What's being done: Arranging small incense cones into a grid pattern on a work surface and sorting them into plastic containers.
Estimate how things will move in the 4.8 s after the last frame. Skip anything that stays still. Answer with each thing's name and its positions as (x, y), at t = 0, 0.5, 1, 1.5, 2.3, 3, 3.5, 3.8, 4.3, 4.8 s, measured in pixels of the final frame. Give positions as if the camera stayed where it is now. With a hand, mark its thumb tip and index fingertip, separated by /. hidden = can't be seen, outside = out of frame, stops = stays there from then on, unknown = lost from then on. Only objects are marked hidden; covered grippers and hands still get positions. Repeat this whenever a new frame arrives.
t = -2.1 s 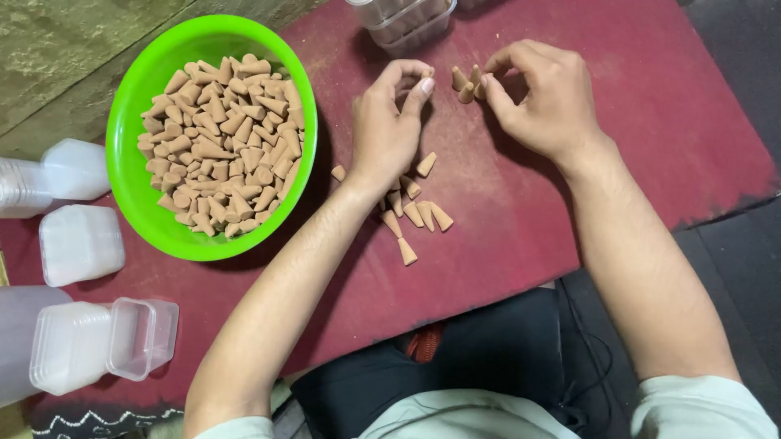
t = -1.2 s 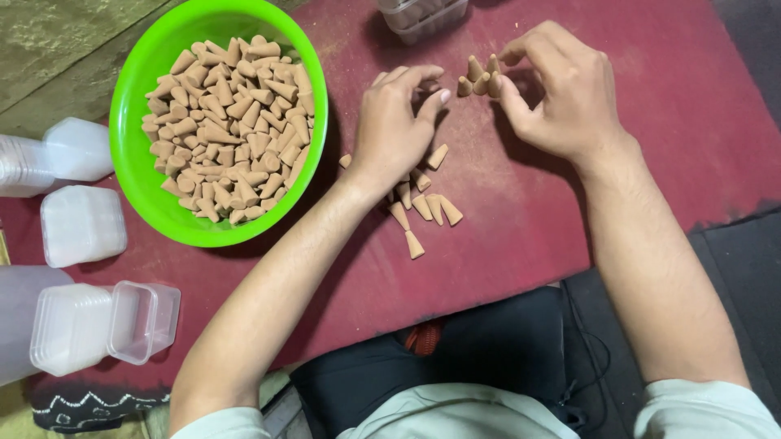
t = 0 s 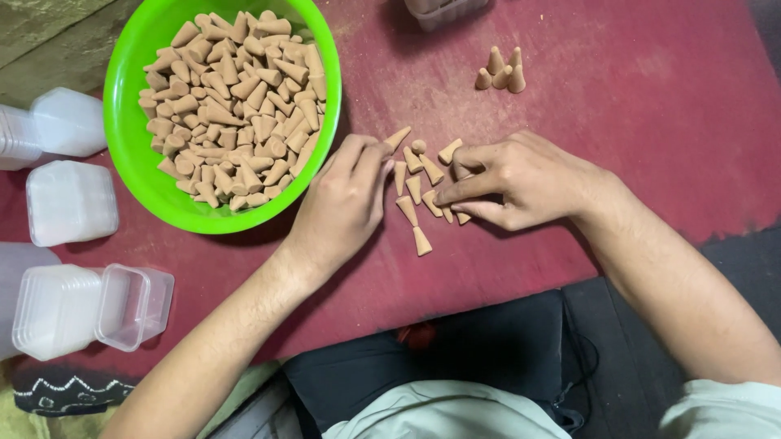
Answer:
tan incense cone: (447, 212) (448, 188) (555, 41) (536, 61) (538, 67) stops
tan incense cone: (400, 177) (398, 172) (397, 170) (392, 156) (468, 51) (480, 61) stops
left hand: (389, 164)/(388, 153) (398, 180)/(390, 181) (395, 175)/(384, 197) (395, 158)/(385, 162) (455, 58)/(474, 52) (479, 69)/(486, 64) (418, 111)/(435, 75) (400, 143)/(404, 124) (417, 160)/(410, 144) (413, 168)/(403, 162)
right hand: (455, 204)/(431, 200) (449, 200)/(465, 185) (554, 40)/(566, 36) (537, 66)/(540, 64) (544, 71)/(542, 62) (544, 75)/(541, 66) (576, 74)/(556, 49) (525, 131)/(509, 121) (435, 179)/(431, 172) (436, 182)/(449, 176)

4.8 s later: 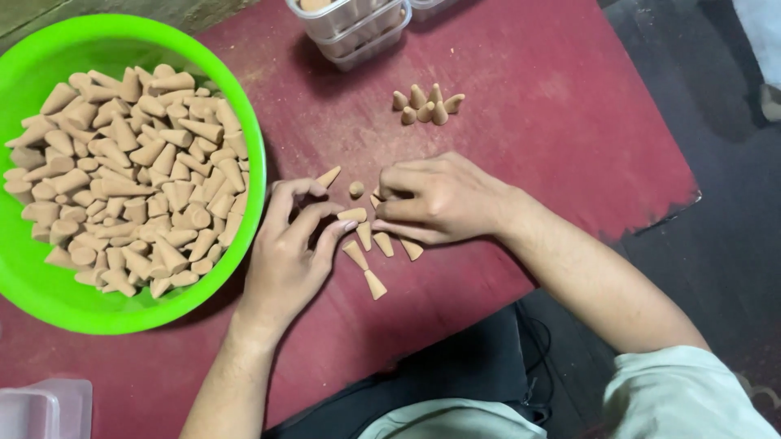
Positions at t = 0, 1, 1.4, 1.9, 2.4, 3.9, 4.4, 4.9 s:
tan incense cone: (353, 215) (335, 205) (347, 205) (353, 91) (369, 113) (396, 114) stops
tan incense cone: (376, 201) (385, 186) (430, 172) (474, 119) (488, 55) (455, 84) stops
left hand: (352, 215)/(340, 210) (339, 211)/(331, 201) (352, 209)/(347, 193) (351, 98)/(355, 78) (370, 122)/(370, 108) (397, 125)/(394, 108) stops
right hand: (378, 227)/(389, 217) (405, 197)/(390, 195) (434, 171)/(430, 169) (478, 117)/(482, 108) (488, 56)/(501, 46) (460, 78)/(451, 72) (458, 83)/(452, 73) (466, 79)/(452, 69)

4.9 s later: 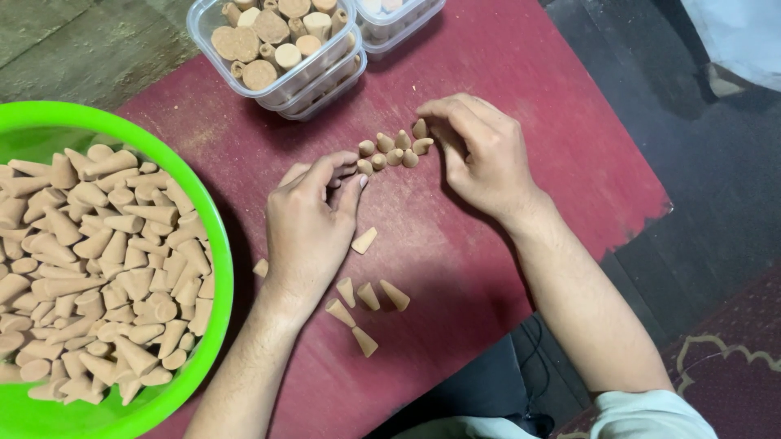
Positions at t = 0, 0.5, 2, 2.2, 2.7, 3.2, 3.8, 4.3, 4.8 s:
tan incense cone: (395, 295) (395, 295) (396, 267) (437, 159) (439, 126) stops
tan incense cone: (369, 296) (369, 296) (370, 302) (368, 314) (349, 323) (269, 338) (282, 335) (265, 345) (286, 338)
tan incense cone: (297, 238) (297, 238) (297, 238) (297, 238) (297, 238) (297, 238) (297, 238) (292, 241) (392, 136)
left hand: (361, 179)/(358, 159) (345, 189)/(331, 173) (365, 305)/(367, 294) (364, 318)/(360, 303) (342, 324)/(347, 316) (278, 337)/(279, 322) (307, 330)/(283, 313) (289, 331)/(270, 315) (299, 331)/(295, 322)
right hand: (432, 123)/(416, 117) (449, 113)/(422, 109) (404, 282)/(403, 269) (439, 170)/(427, 152) (435, 134)/(437, 120) (462, 123)/(448, 105) (424, 211)/(408, 207) (300, 271)/(286, 244) (394, 163)/(391, 154)

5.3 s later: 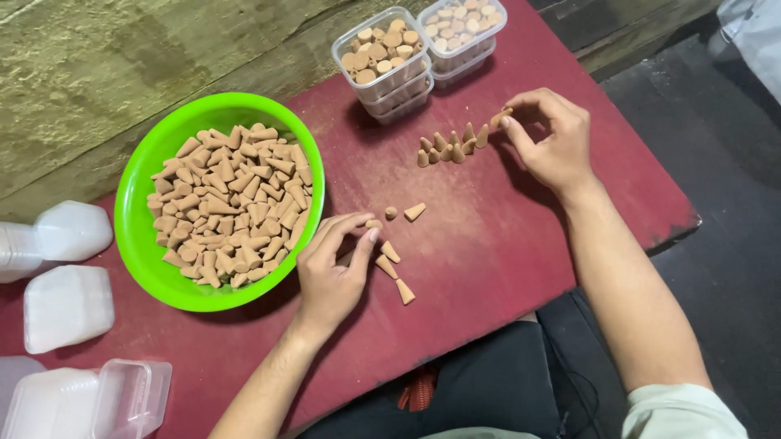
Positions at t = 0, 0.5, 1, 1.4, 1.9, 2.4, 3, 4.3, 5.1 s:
tan incense cone: (372, 224) (406, 139) (417, 147) stops
tan incense cone: (499, 119) (488, 143) stops
tan incense cone: (387, 266) (387, 266) (387, 266) (387, 266) (387, 266) (392, 264) (406, 171) (409, 158) (409, 158)
tan incense cone: hidden hidden hidden hidden (349, 254) hidden hidden (351, 251) (393, 211)
left hand: (375, 228)/(372, 218) (408, 146)/(409, 134) (414, 153)/(417, 135) (384, 195)/(388, 182) (345, 273)/(345, 254) (375, 264)/(392, 257) (408, 178)/(409, 173) (355, 265)/(351, 246) (399, 219)/(397, 203)
right hand: (504, 115)/(507, 104) (491, 138)/(490, 132) (490, 143)/(491, 136) (493, 138)/(488, 134) (497, 132)/(491, 134) (502, 132)/(493, 132) (505, 132)/(495, 131) (497, 134)/(487, 137) (502, 126)/(494, 122)

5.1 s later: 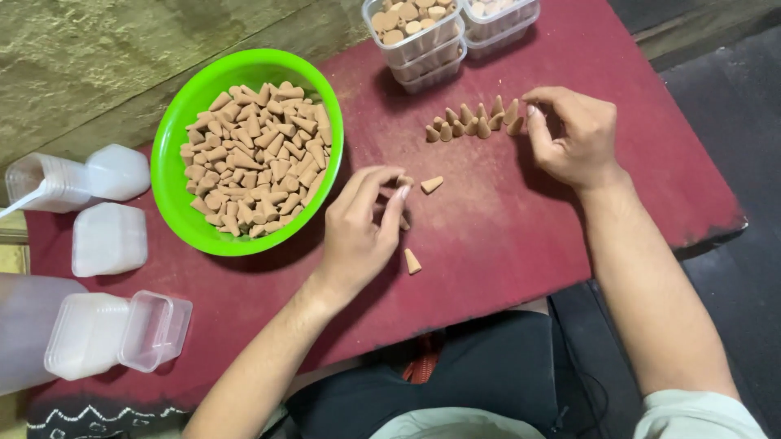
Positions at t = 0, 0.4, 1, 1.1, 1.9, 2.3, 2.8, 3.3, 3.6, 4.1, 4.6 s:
tan incense cone: (404, 182) (413, 112) (423, 118) stops
tan incense cone: (404, 222) (404, 222) (404, 222) (404, 222) (404, 222) (387, 223) (369, 206) (319, 255) (310, 258) (315, 256) (321, 256)
tan incense cone: (432, 184) (432, 184) (432, 184) (432, 184) (432, 184) (432, 184) (423, 189) (437, 173) (445, 171) (460, 167) hidden
left hand: (408, 190)/(407, 173) (413, 113)/(414, 108) (419, 119)/(425, 113) (419, 120)/(428, 115) (394, 224)/(407, 200) (385, 220)/(388, 209) (372, 209)/(373, 203) (331, 260)/(326, 247) (322, 260)/(316, 246) (326, 258)/(322, 244) (334, 256)/(329, 244)
right hand: (531, 105)/(522, 99) (538, 101)/(530, 98) (541, 102)/(529, 96) (540, 102)/(529, 97) (536, 105)/(524, 102) (528, 114)/(517, 107) (431, 195)/(421, 174) (430, 185)/(426, 183) (403, 196)/(388, 159) (456, 178)/(455, 169) (506, 141)/(495, 143)

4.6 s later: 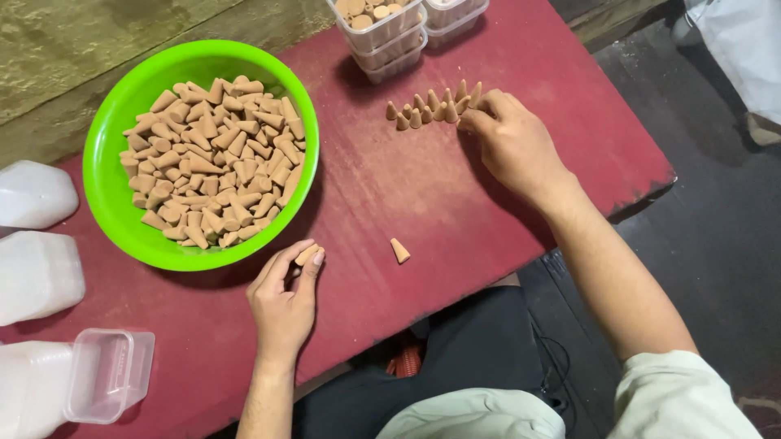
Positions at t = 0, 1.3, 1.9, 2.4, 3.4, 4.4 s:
tan incense cone: (307, 255) (302, 257) (383, 201) (447, 160) (473, 137) (466, 143)
tan incense cone: hidden (316, 258) (346, 224) (379, 177) (440, 125) (441, 128)
tan incense cone: (399, 250) (399, 250) (399, 250) (399, 250) (399, 250) (425, 149)
left hand: (321, 253)/(315, 241) (312, 264)/(299, 250) (334, 235)/(344, 228) (374, 171)/(384, 165) (442, 128)/(439, 111) (429, 156)/(435, 144)
right hand: (475, 122)/(466, 124) (313, 260)/(300, 252) (395, 205)/(388, 198) (455, 160)/(451, 154) (478, 138)/(481, 131) (470, 144)/(473, 138)

